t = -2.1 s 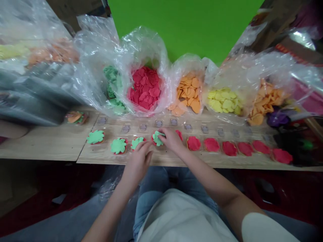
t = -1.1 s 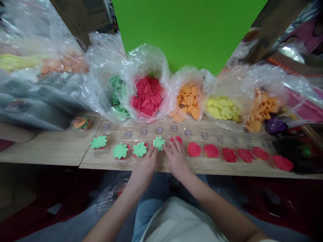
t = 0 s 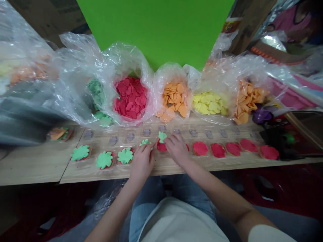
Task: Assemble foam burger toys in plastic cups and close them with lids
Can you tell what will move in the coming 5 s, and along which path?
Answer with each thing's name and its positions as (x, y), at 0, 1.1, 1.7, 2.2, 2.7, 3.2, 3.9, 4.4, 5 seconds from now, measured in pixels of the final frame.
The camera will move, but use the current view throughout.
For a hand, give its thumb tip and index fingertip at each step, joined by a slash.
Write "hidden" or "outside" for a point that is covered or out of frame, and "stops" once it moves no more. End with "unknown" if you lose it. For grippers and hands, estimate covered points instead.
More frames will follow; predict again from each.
bunch of green foam lettuce pieces: hidden hidden hidden hidden hidden (62, 100) (169, 163) (172, 167) (182, 163)
green foam lettuce piece: hidden hidden hidden hidden hidden hidden (191, 144) (184, 141) (182, 145)
left hand: (153, 151)/(156, 145) (165, 159)/(165, 145) (97, 90)/(95, 86) unknown
right hand: (166, 144)/(164, 143) (171, 155)/(167, 143) (177, 151)/(168, 144) unknown

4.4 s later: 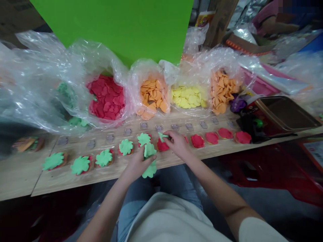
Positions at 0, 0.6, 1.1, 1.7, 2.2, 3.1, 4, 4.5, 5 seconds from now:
bunch of green foam lettuce pieces: (149, 163) (162, 158) (160, 155) (165, 166) (168, 167) (173, 167) (189, 150) hidden hidden
green foam lettuce piece: hidden hidden hidden (169, 152) (181, 138) (182, 139) (186, 137) stops
green foam lettuce piece: hidden hidden hidden hidden hidden hidden (226, 133) (219, 133) (221, 134)
left hand: (155, 156)/(153, 148) (154, 162)/(163, 148) (154, 160)/(157, 142) (170, 158)/(167, 139) (173, 155)/(171, 140) (177, 154)/(178, 137) (197, 142)/(194, 140) (192, 151)/(202, 140) (194, 151)/(203, 140)
right hand: (165, 138)/(163, 135) (174, 145)/(168, 136) (175, 153)/(169, 143) (174, 149)/(170, 151) (183, 145)/(180, 142) (184, 145)/(185, 135) (214, 134)/(210, 134) (206, 149)/(203, 138) (204, 143)/(205, 133)

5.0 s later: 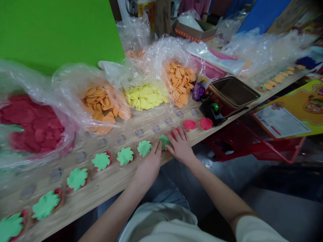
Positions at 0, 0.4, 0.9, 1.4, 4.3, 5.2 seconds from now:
green foam lettuce piece: hidden hidden (165, 153) (178, 143) hidden (177, 134)
left hand: (157, 159)/(164, 143) (158, 165)/(167, 153) (170, 146)/(166, 133) (178, 139)/(177, 134) unknown
right hand: (167, 146)/(167, 134) (169, 158)/(169, 145) (168, 151)/(166, 146) (182, 138)/(180, 136) (147, 150)/(139, 146) (141, 161)/(133, 157)

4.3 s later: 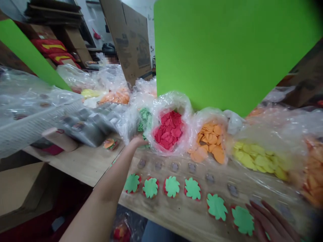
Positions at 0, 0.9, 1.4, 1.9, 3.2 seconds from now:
green foam lettuce piece: hidden hidden (257, 225) outside outside
bunch of green foam lettuce pieces: hidden hidden (215, 192) (287, 235) outside
right hand: (256, 225)/(246, 209) (261, 241)/(249, 224) (278, 226)/(258, 217) outside outside

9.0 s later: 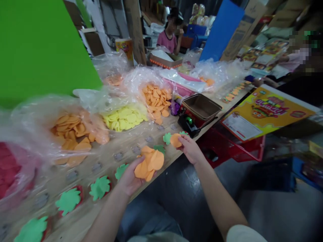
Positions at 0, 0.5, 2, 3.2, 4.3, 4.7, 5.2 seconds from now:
bunch of orange foam slices: (149, 163) (164, 166) (158, 163) (164, 165) (140, 169) (124, 169) (126, 170)
orange foam slice: (176, 140) (184, 135) (179, 132) (178, 132) (183, 137) stops
left hand: (146, 158)/(151, 156) (162, 158)/(166, 162) (157, 161)/(161, 157) (161, 155)/(163, 150) (127, 161)/(145, 159) (118, 172)/(127, 158) (114, 170)/(123, 158)
right hand: (179, 137)/(177, 138) (185, 134)/(185, 130) (165, 150)/(165, 145) (178, 131)/(180, 130) (150, 158)/(149, 151) (118, 185)/(119, 165) (136, 169)/(133, 168)

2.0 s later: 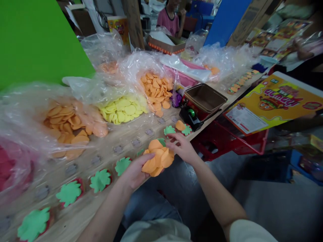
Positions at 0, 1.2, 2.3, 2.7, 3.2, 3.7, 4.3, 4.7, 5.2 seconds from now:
bunch of orange foam slices: (158, 158) (164, 159) (139, 164) (121, 166) (124, 167) (120, 165) (133, 185) (158, 176) (139, 188)
orange foam slice: hidden hidden hidden hidden hidden (145, 154) (157, 147) stops
left hand: (157, 156)/(161, 151) (161, 150)/(163, 144) (124, 156)/(144, 154) (116, 168)/(124, 154) (110, 167)/(121, 153) (115, 168)/(120, 153) (133, 180)/(136, 168) (162, 170)/(157, 149) (140, 183)/(142, 171)
right hand: (166, 145)/(165, 139) (179, 124)/(181, 123) (149, 153)/(148, 146) (116, 182)/(116, 162) (135, 165)/(131, 164) (159, 144)/(154, 145) (161, 139)/(159, 139) (172, 150)/(167, 142) (167, 159)/(162, 152)

